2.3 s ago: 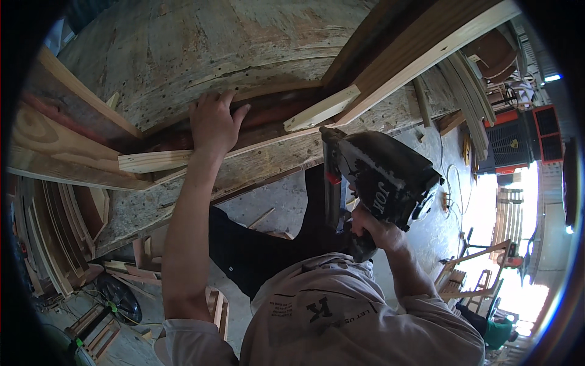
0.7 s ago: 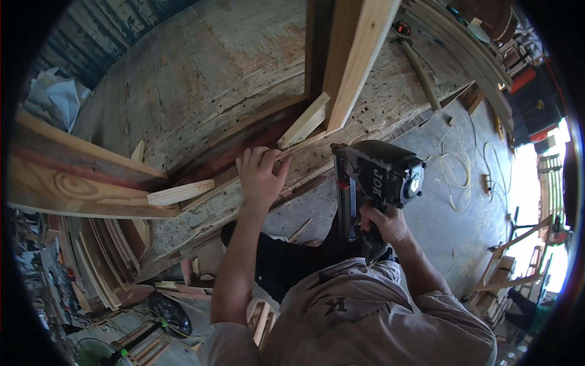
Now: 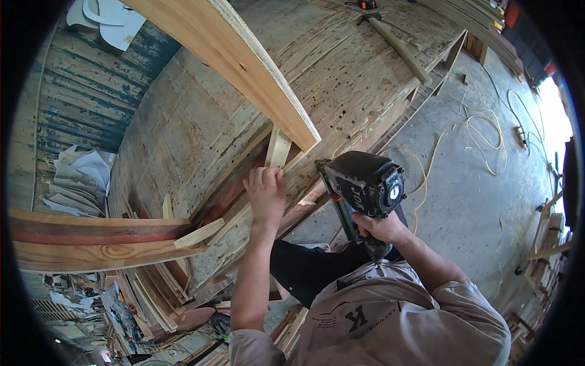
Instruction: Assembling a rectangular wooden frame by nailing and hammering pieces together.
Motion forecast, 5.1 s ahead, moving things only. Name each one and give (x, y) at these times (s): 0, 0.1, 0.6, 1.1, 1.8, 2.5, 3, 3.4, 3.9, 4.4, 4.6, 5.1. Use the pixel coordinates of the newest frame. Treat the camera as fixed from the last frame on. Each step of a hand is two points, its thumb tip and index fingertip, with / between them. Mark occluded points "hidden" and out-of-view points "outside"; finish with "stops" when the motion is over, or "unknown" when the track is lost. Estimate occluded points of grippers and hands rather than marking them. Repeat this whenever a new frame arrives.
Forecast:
black pneumatic nail gun: (361, 189) (361, 189) (378, 113) (360, 88) stops
wooden-handled claw hammer: (395, 46) (395, 46) (395, 46) (386, 35) (431, 129) (246, 170) (221, 178) (191, 157) (330, 140) (397, 27) (430, 52) (430, 52)
rectangular wooden frame: (210, 156) (176, 155) (176, 155) (176, 155) (186, 192) (184, 203) (182, 212) (187, 196) (178, 149) (160, 118) (135, 124) (164, 115)
left hand: (281, 173)/(276, 174) (286, 173)/(284, 172) (245, 248)/(239, 253) (101, 265)/(89, 272) (98, 237)/(91, 248) unknown
right hand: (356, 216)/(360, 223) (356, 216)/(358, 220) (368, 132)/(374, 132) (388, 45)/(395, 28) (431, 161)/(426, 158) (279, 161)/(283, 139) (254, 168)/(261, 139) (242, 143)/(258, 111) (375, 145)/(383, 113) (387, 37)/(393, 31) (269, 91)/(270, 53) (234, 63)/(253, 46)

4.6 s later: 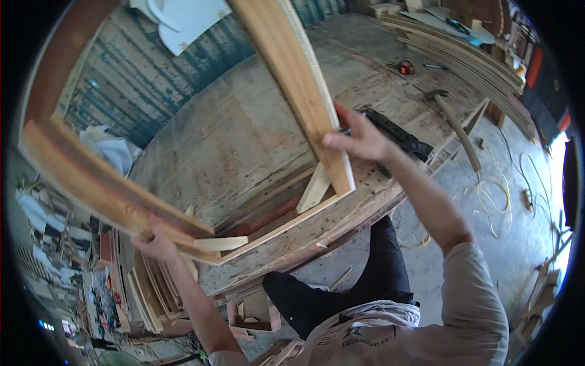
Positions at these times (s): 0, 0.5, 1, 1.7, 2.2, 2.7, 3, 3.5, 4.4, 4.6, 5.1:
black pneumatic nail gun: (395, 137) (395, 137) (395, 137) (369, 122) (410, 90) stops
wooden-handled claw hammer: (454, 124) (454, 124) (454, 124) (454, 124) (454, 124) (459, 95) (467, 119) (478, 113) (343, 138) (357, 122) (343, 146)
rectangular wooden frame: (192, 133) (213, 132) (243, 137) (246, 146) (249, 144) (252, 143) (262, 165) (267, 161) (249, 185) (250, 186) (256, 184)
left hand: (150, 217)/(136, 224) (178, 192)/(167, 199) (193, 178)/(187, 183) (222, 162)/(215, 160) (317, 124)/(285, 128) (311, 165)/(284, 150) (305, 243)/(278, 208) (318, 205)/(302, 169) (315, 211)/(288, 186) (317, 211)/(289, 186) (320, 209)/(293, 184)
right hand: (324, 142)/(325, 105) (290, 105)/(308, 94) (284, 107)/(301, 100) (375, 144)/(383, 135) (413, 106)/(419, 102) (458, 82)/(460, 82) (427, 87)/(432, 81) (482, 120)/(486, 128) (373, 173)/(368, 172) (371, 170)/(374, 145) (368, 183)/(372, 164)

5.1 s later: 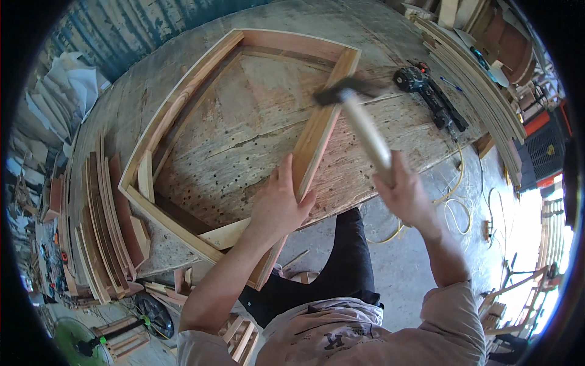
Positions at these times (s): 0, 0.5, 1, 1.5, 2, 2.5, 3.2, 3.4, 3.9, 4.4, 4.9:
wooden-handled claw hammer: (366, 130) (456, 107) (465, 110) (461, 120) stops
rectangular wooden frame: (238, 146) (254, 127) (259, 120) (238, 130) (239, 135) (224, 154) (260, 142) (255, 141) (253, 142) (226, 159) (224, 154)
small angled wooden block: (138, 188) (138, 188) (138, 188) (138, 188) (138, 188) (138, 188) (138, 188) (138, 188) (109, 163) (125, 237) (132, 238)
left hand: (314, 194)/(285, 157) (309, 200)/(282, 163) (307, 201)/(279, 162) (305, 198)/(272, 163) (252, 232)/(246, 195) (179, 211)/(159, 205) (178, 183)/(170, 181) (136, 140)/(120, 141) (118, 170)/(111, 167) (143, 244)/(127, 240) (131, 280)/(121, 275)
right hand: (378, 178)/(387, 159) (458, 134)/(460, 137) (468, 126)/(472, 125) (342, 79)/(343, 72) (314, 135)/(331, 134) (303, 153)/(303, 132) (356, 253)/(357, 225) (351, 267)/(348, 231) (344, 268)/(347, 229) (269, 273)/(283, 256) (306, 242)/(311, 214)

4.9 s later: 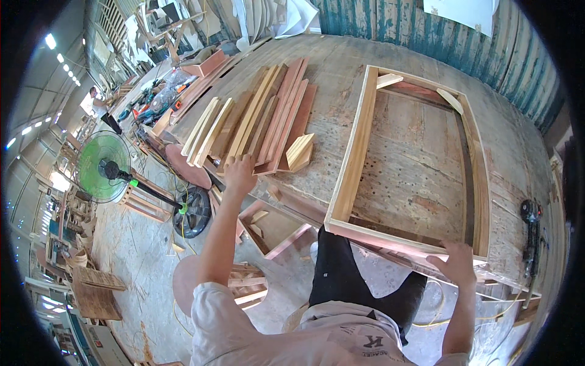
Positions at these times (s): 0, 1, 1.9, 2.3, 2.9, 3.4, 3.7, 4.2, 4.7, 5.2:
rectangular wooden frame: (416, 163) (424, 178) (424, 178) (424, 178) (424, 178) (421, 170) (422, 159) stops
long wooden slat: (261, 128) (367, 171) (450, 222) (426, 233) (412, 232) (407, 229) (402, 213) (421, 141) (403, 207) (400, 212)
left hand: (253, 171)/(248, 160) (356, 183)/(381, 190) (433, 235)/(427, 219) (407, 236)/(396, 225) (414, 239)/(397, 231) (405, 246)/(392, 224) (400, 225)/(383, 205) (455, 190)/(445, 193) (404, 214)/(379, 200) (404, 214)/(377, 203)

